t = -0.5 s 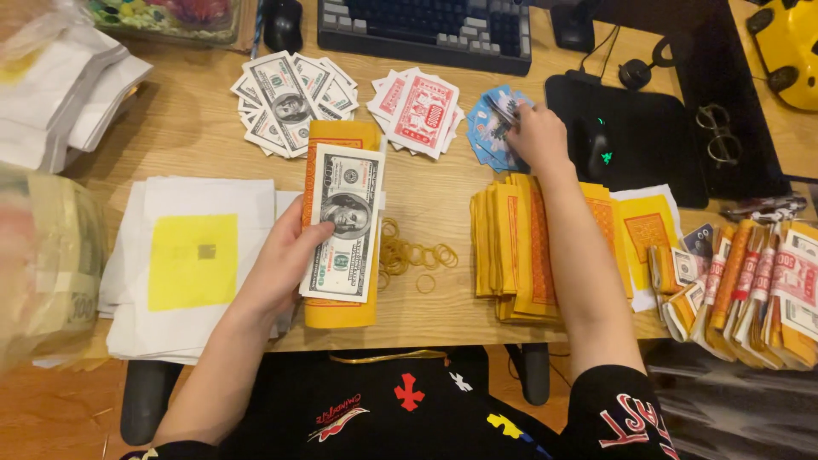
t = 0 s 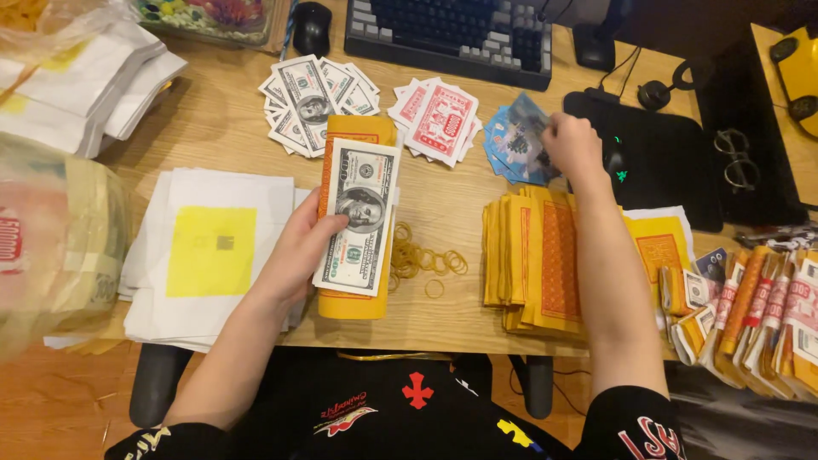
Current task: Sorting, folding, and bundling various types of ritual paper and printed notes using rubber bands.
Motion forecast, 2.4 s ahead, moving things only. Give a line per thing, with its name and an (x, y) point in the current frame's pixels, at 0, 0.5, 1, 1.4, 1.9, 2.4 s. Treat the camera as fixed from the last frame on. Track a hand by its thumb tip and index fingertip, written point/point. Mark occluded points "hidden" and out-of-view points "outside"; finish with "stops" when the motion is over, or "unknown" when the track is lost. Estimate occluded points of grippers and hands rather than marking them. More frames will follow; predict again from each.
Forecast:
stack of yellow ritual paper with dollar note on top: (357, 217) (392, 196) (312, 186) (291, 188) (294, 189) (335, 193)
blue printed note: (530, 133) (448, 171) hidden hidden hidden hidden
red and white printed note: (444, 120) (444, 120) (444, 120) (444, 120) (412, 101) (465, 92)
left hand: (345, 219)/(352, 186) (381, 204)/(386, 170) (312, 207)/(314, 171) (288, 208)/(292, 178) (287, 206)/(291, 182) (317, 202)/(329, 172)
right hand: (554, 129)/(551, 123) (432, 207)/(434, 225) (444, 212)/(438, 209) (438, 152)/(442, 141) (408, 111)/(440, 95) (512, 94)/(503, 94)

